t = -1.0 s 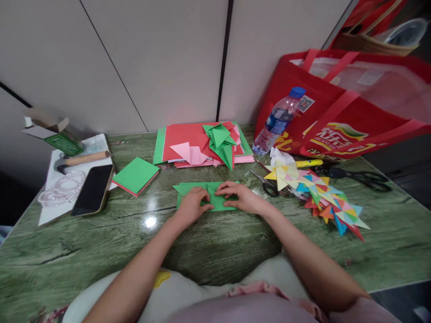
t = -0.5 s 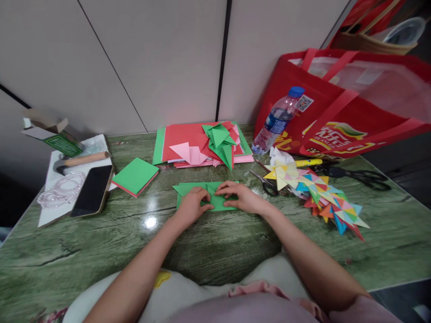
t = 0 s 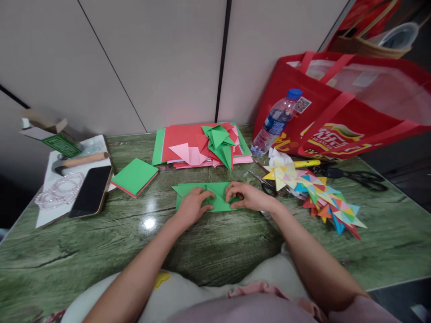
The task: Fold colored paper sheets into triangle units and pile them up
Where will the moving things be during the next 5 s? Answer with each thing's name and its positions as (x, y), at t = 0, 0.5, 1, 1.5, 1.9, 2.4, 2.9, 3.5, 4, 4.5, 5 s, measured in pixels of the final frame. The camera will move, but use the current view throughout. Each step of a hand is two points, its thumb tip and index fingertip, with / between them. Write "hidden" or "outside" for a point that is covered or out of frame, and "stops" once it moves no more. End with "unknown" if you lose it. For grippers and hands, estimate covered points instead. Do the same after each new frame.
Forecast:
right hand: (230, 208)/(227, 204) (231, 209)/(226, 206) (233, 208)/(225, 206) (232, 209)/(225, 206) (233, 209)/(225, 206) (233, 209)/(225, 205) (234, 208)/(225, 206) (233, 209)/(226, 206) (233, 209)/(226, 207) (233, 209)/(225, 206) (239, 210)/(235, 208)

